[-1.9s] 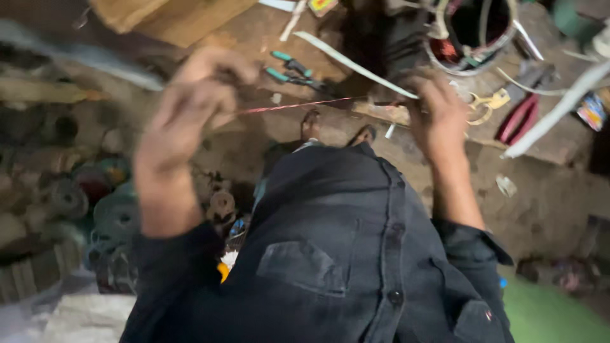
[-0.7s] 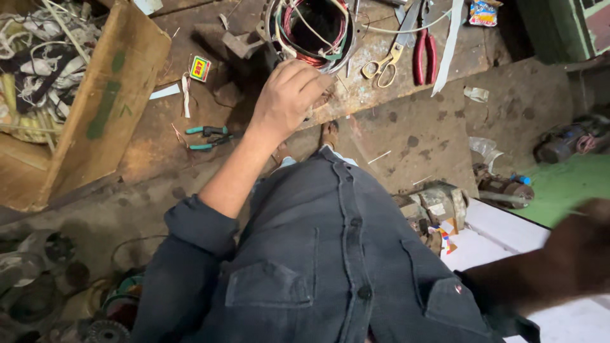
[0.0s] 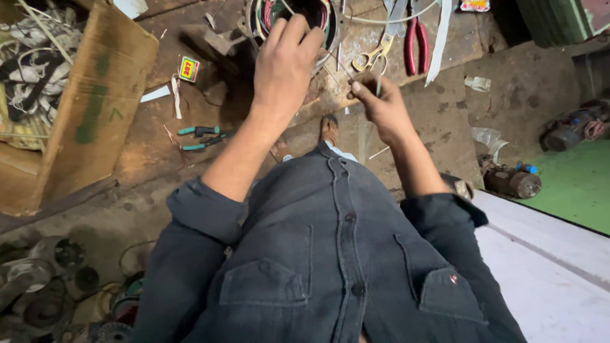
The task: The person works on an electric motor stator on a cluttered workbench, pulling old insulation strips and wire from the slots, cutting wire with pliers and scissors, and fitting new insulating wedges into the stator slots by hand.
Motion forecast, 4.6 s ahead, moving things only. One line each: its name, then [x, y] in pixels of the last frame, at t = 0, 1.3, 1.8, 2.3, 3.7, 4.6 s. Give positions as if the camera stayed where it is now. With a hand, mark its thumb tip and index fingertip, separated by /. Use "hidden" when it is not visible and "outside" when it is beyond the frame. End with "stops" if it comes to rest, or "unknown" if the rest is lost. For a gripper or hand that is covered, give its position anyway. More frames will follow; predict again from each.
pale green insulating sleeve: [378, 84] [390, 35] [353, 66] [380, 45] hidden [402, 32]
motor stator with copper windings: [294, 21] hidden hidden [292, 42] [299, 50] [299, 50]
thin copper lead wire: [345, 72] [355, 23] [331, 69] [340, 68] [387, 50] [380, 47]
right hand: [352, 84]/[351, 81] [362, 33]/[357, 38] [335, 82]/[336, 78] [354, 72]/[354, 70] [453, 79]/[424, 101] [381, 55]/[381, 69]

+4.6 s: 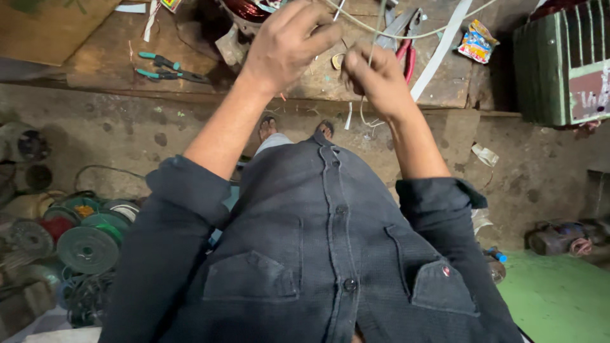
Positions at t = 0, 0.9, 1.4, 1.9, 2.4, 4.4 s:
pale green insulating sleeve: [376, 40] [363, 76] [349, 61] [360, 56] [325, 48] hidden
brass-handled scissors: [383, 42] [383, 42] [383, 42] [383, 42] [383, 42] [377, 57]
thin copper lead wire: [344, 44] [329, 60] [310, 54] [299, 53] [298, 55] hidden
left hand: [320, 41]/[333, 32] [311, 61]/[319, 56] [311, 71]/[305, 63] [297, 82]/[312, 66] [304, 86]/[318, 67] outside/[395, 0]
right hand: [347, 54]/[346, 72] [346, 82]/[344, 73] [314, 89]/[317, 85] [375, 100]/[380, 81] [345, 76]/[348, 64] [355, 77]/[367, 65]

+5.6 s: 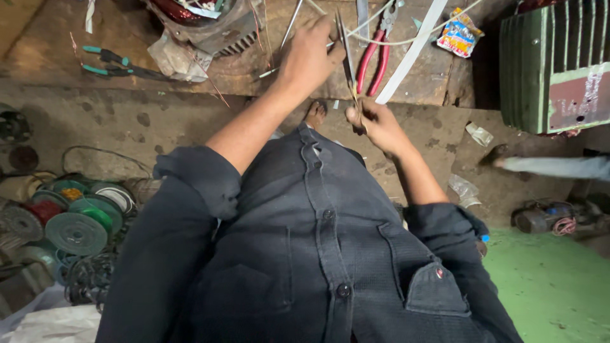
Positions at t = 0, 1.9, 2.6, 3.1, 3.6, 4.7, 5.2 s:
pale green insulating sleeve: [329, 45] [434, 78] [460, 58] [553, 104] outside [573, 107] [437, 15]
brass-handled scissors: [352, 81] [341, 56] stops
motor stator with copper windings: [205, 17] [207, 16] outside stops
thin copper lead wire: [267, 33] hidden hidden hidden [454, 133] [396, 69] [339, 6]
left hand: [346, 35]/[337, 23] outside [45, 44]/outside [325, 60]/[342, 44] [401, 131]/[439, 122] [349, 63]/[360, 48] [310, 10]/outside
right hand: [346, 107]/[350, 118] [414, 101]/[401, 104] [433, 86]/[417, 84] [457, 97]/[456, 83] [510, 158]/[532, 144] [449, 86]/[464, 80] [357, 21]/[362, 14]

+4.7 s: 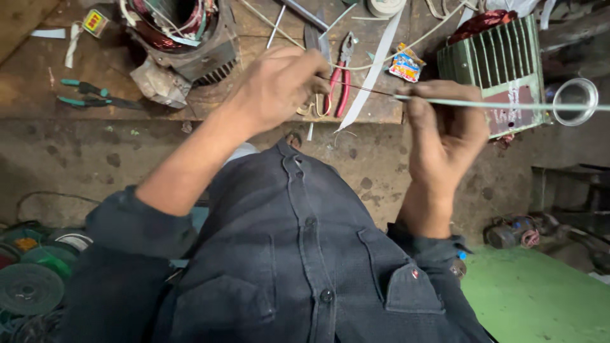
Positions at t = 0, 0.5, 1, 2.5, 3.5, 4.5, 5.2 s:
pale green insulating sleeve: [510, 106] [390, 42] [336, 18] [350, 64] [287, 127] [218, 113] [273, 72]
thin copper lead wire: [360, 88] [304, 40] hidden hidden hidden hidden hidden
left hand: [319, 84]/[328, 69] [280, 41]/[291, 26] [247, 20]/outside [199, 45]/[171, 38] [171, 91]/[171, 82] [139, 67]/[136, 48] [253, 83]/[253, 72]
right hand: [408, 96]/[419, 91] [323, 48]/[326, 43] [273, 17]/[277, 23] [356, 71]/[356, 56] [254, 115]/[240, 101] [239, 151]/[253, 139] [284, 131]/[289, 120]

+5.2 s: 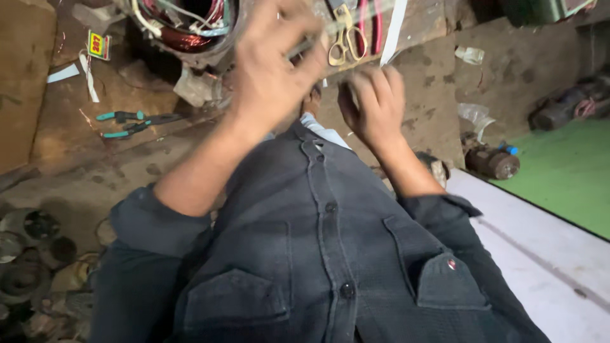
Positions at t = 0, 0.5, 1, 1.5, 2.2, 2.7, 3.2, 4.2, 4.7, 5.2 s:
pale green insulating sleeve: [338, 25] outside outside [368, 29] outside outside outside outside outside outside
brass-handled scissors: [343, 17] [375, 32] [402, 45] [384, 66] outside stops
thin copper lead wire: hidden hidden hidden hidden hidden [226, 77] [276, 75] [407, 69] [386, 89] [370, 85]
left hand: [320, 45]/[317, 33] outside outside [361, 38]/[358, 29] [355, 65]/[392, 41] [189, 83]/[208, 81] [281, 306]/[272, 300] [393, 96]/[396, 75] [392, 103]/[386, 95] [365, 96]/[362, 85]
right hand: [344, 83]/[350, 70] [332, 51]/[333, 60] [381, 78]/[384, 83] [375, 92]/[384, 106] [438, 37]/[426, 48] [443, 9]/[427, 25] [484, 7]/[464, 26] [436, 43]/[396, 27] [394, 72]/[387, 77] outside

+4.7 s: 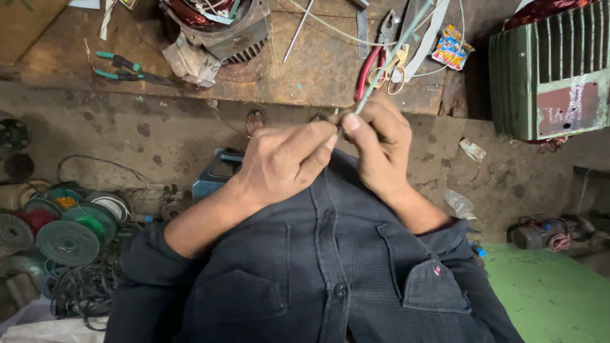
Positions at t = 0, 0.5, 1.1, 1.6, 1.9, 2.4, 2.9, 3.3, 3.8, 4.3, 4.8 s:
pale green insulating sleeve: [394, 54] [590, 42] [473, 37] [464, 44] [488, 60] [481, 67] [466, 60] [475, 60] [488, 75] [510, 90] [460, 108]
thin copper lead wire: [338, 127] [318, 114] [355, 115] [354, 118] [350, 117] [341, 109] [320, 101] [331, 97] [345, 99] [353, 106] [331, 106]
left hand: [334, 139]/[331, 130] [310, 121]/[311, 111] [327, 131]/[335, 115] [327, 131]/[334, 114] [327, 129]/[334, 112] [337, 124]/[330, 105] [328, 100]/[315, 74] [333, 108]/[316, 99] [317, 107]/[316, 99] [312, 109]/[315, 101] [319, 110]/[321, 98]
right hand: [353, 116]/[348, 119] [580, 36]/[548, 35] [399, 90]/[399, 79] [397, 97]/[399, 87] [380, 107]/[391, 94] [362, 109]/[369, 100] [348, 99]/[350, 93] [361, 93]/[367, 92] [376, 100]/[385, 98] [395, 107]/[404, 108] [355, 112]/[358, 114]

